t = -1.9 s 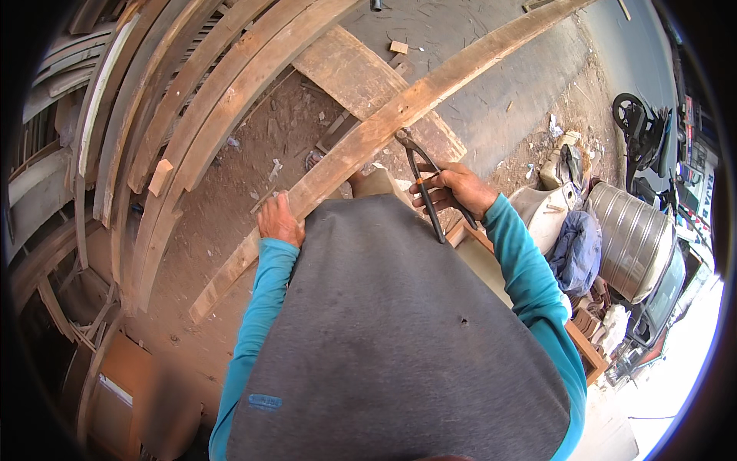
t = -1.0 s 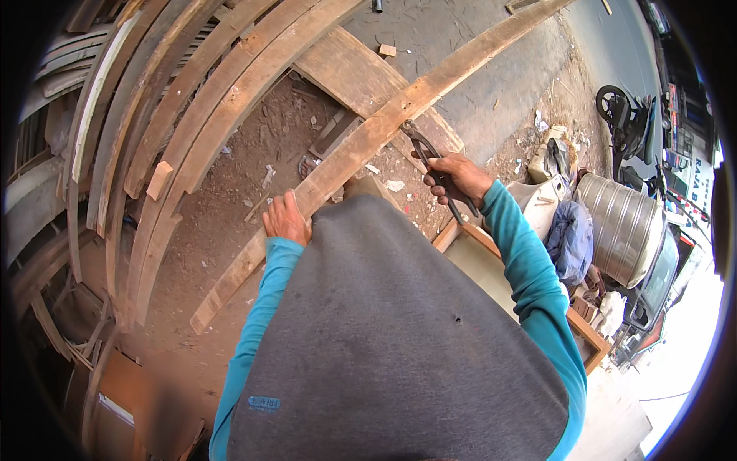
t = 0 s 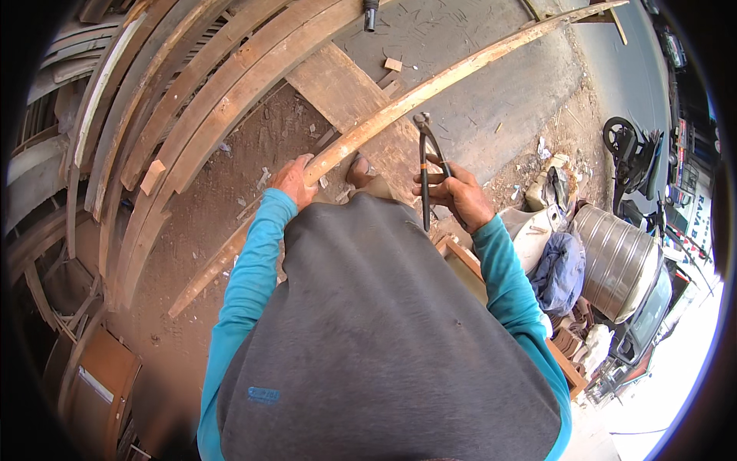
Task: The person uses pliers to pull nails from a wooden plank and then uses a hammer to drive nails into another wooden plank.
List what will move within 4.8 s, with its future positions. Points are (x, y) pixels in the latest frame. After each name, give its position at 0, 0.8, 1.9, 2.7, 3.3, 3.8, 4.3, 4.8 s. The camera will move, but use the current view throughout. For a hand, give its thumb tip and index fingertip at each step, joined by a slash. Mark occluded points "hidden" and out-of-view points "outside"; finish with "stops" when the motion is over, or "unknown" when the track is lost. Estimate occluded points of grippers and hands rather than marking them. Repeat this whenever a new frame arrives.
long narrow wooden plank: (403, 105) (392, 112) (404, 111) (404, 110) (410, 112) (407, 110) (418, 109) (424, 106)
long-handled pincer pliers: (432, 164) (410, 168) (428, 165) (444, 172) (443, 167) (432, 167) (452, 166) (461, 162)
right hand: (444, 188)/(427, 160) (412, 184)/(398, 175) (432, 173)/(412, 172) (450, 182)/(440, 165) (444, 169)/(425, 168) (432, 176)/(422, 165) (463, 169)/(439, 159) (479, 163)/(447, 163)

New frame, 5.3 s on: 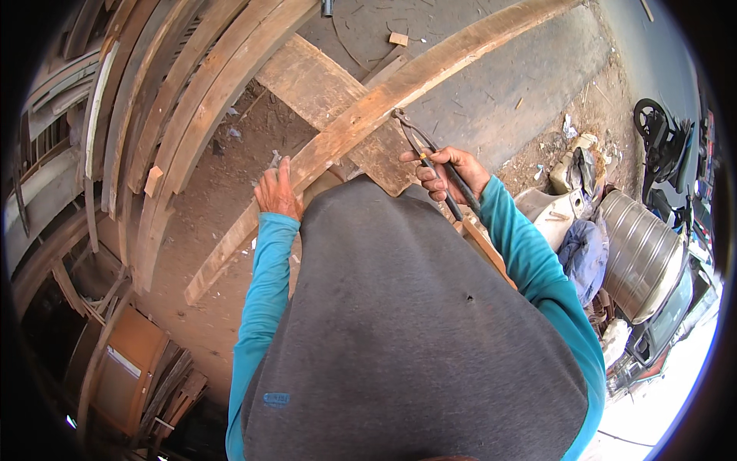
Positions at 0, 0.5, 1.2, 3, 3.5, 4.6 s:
long narrow wooden plank: (391, 95) (381, 91) (375, 110) (416, 72) (405, 74) (407, 64)
long-handled pincer pliers: (427, 156) (375, 159) (401, 183) (436, 132) (457, 134) (416, 122)
left hand: (296, 195)/(286, 156) (288, 188)/(282, 155) (287, 201)/(274, 171) (297, 195)/(285, 157) stops
right hand: (436, 153)/(406, 159) (365, 159)/(358, 169) (409, 193)/(397, 173) (427, 144)/(416, 135) (455, 152)/(446, 132) (414, 141)/(411, 133)

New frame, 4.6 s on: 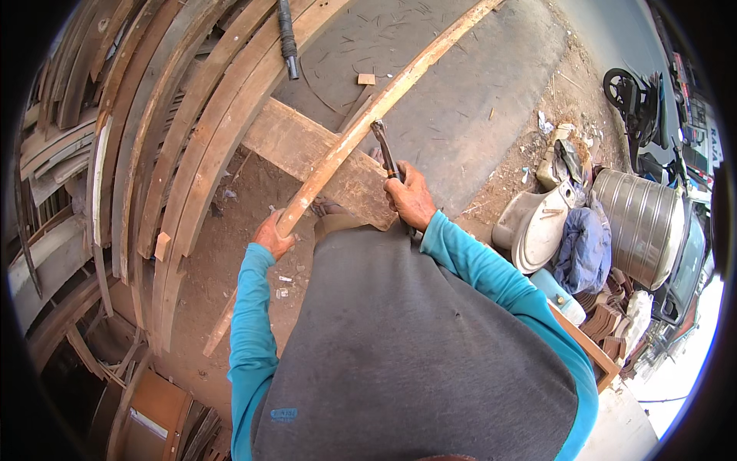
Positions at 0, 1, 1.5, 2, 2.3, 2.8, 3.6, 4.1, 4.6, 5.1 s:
long narrow wooden plank: (375, 111) (367, 120) (380, 111) (415, 90) (416, 88) (414, 95) (416, 100) (412, 102) (414, 90) (431, 84)
long-handled pincer pliers: (389, 164) (424, 145) (456, 187) (480, 118) (485, 114) (464, 126) (485, 119) (479, 118) (464, 127) (500, 104)
left hand: (293, 237)/(283, 209) (327, 204)/(311, 187) (343, 171)/(299, 169) (338, 200)/(317, 186) (337, 195)/(317, 183) (332, 195)/(316, 184) (334, 204)/(318, 190) (329, 205)/(317, 191) (331, 207)/(316, 191) (337, 199)/(318, 181)
right hand: (390, 181)/(387, 174) (431, 161)/(430, 146) (463, 198)/(454, 185) (497, 123)/(474, 118) (502, 117)/(479, 115) (459, 139)/(451, 139) (491, 124)/(489, 128) (479, 122)/(470, 129) (470, 138)/(459, 137) (506, 103)/(490, 102)

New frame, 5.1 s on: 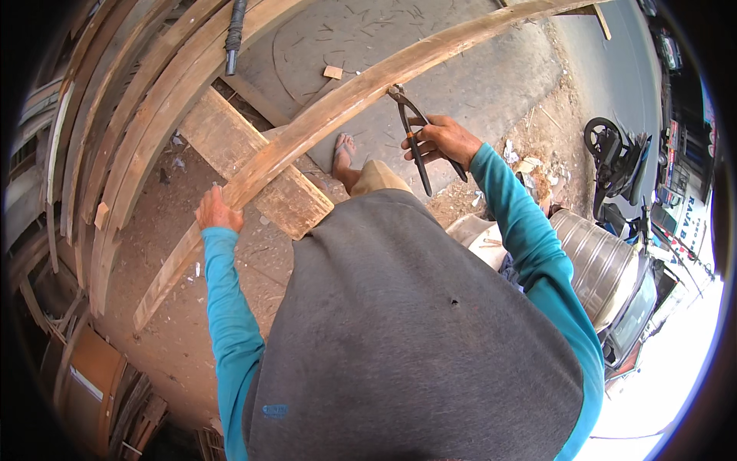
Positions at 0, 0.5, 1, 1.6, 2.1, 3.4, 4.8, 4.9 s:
long narrow wooden plank: (352, 98) (351, 97) (348, 90) (358, 73) (357, 94) (481, 12) stops
long-handled pincer pliers: (417, 133) (416, 130) (374, 119) (402, 156) (488, 110) outside outside outside
claw hammer with black handle: (236, 28) (236, 28) (236, 28) (236, 28) (236, 28) (214, 7) (501, 30) (511, 38)
left hand: (237, 209)/(221, 189) (239, 207)/(221, 188) (227, 204)/(214, 181) (231, 201)/(211, 177) (361, 122)/(316, 103) outside outside outside
right hand: (422, 134)/(408, 128) (427, 127)/(411, 128) (364, 126)/(362, 131) (403, 161)/(398, 160) (506, 108)/(500, 109) outside (574, 10)/(575, 7) (573, 18)/(577, 17)

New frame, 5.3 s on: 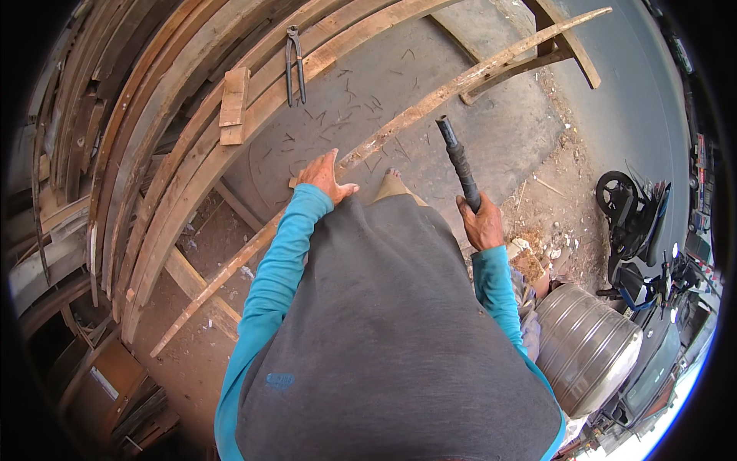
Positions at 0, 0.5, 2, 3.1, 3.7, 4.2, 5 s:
long narrow wooden plank: (359, 153) (352, 151) (371, 133) stops
claw hammer with black handle: (464, 175) (493, 143) (482, 17) (363, 216) (357, 173) (371, 156) (433, 145)
short wooden block: (234, 104) (234, 104) (406, 134) (410, 122) (403, 113) (414, 105) (404, 96)
left hand: (352, 190)/(330, 150) (327, 187)/(319, 165) (436, 150)/(399, 156) (442, 169)/(415, 177) (442, 136)/(417, 152) (449, 120)/(424, 139) (453, 108)/(429, 126)
right hand: (459, 199)/(470, 204) (482, 164)/(489, 165) outside (307, 254)/(309, 230) (292, 249)/(293, 232) (307, 235)/(307, 218) (397, 213)/(386, 186)

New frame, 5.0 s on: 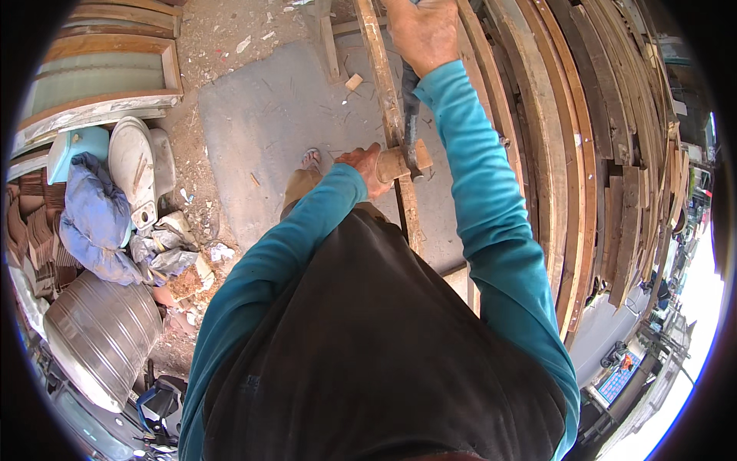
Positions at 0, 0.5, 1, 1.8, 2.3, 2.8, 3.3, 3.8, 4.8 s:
claw hammer with black handle: (410, 98) (428, 124) (410, 127) (536, 277) (556, 361) (538, 329) (566, 324) (559, 302) (468, 283)
short wooden block: (398, 161) (395, 161) (398, 157) (396, 167) (458, 199) (469, 179) (452, 165) (426, 159) (406, 182)
left hand: (388, 186)/(375, 157) (385, 185)/(371, 152) (388, 194)/(377, 159) (392, 192)/(380, 165) (461, 186)/(469, 197) (471, 196)/(463, 179) (454, 190)/(443, 161) (425, 185)/(415, 155) (385, 214)/(376, 174)
right hand: (386, 12)/(401, 30) (435, 24)/(437, 61) (441, 102)/(446, 129) (562, 302)/(543, 304) (561, 362)/(546, 365) (538, 331)/(527, 335) (573, 324)/(557, 328) (564, 297)/(556, 301) (511, 246)/(498, 254)

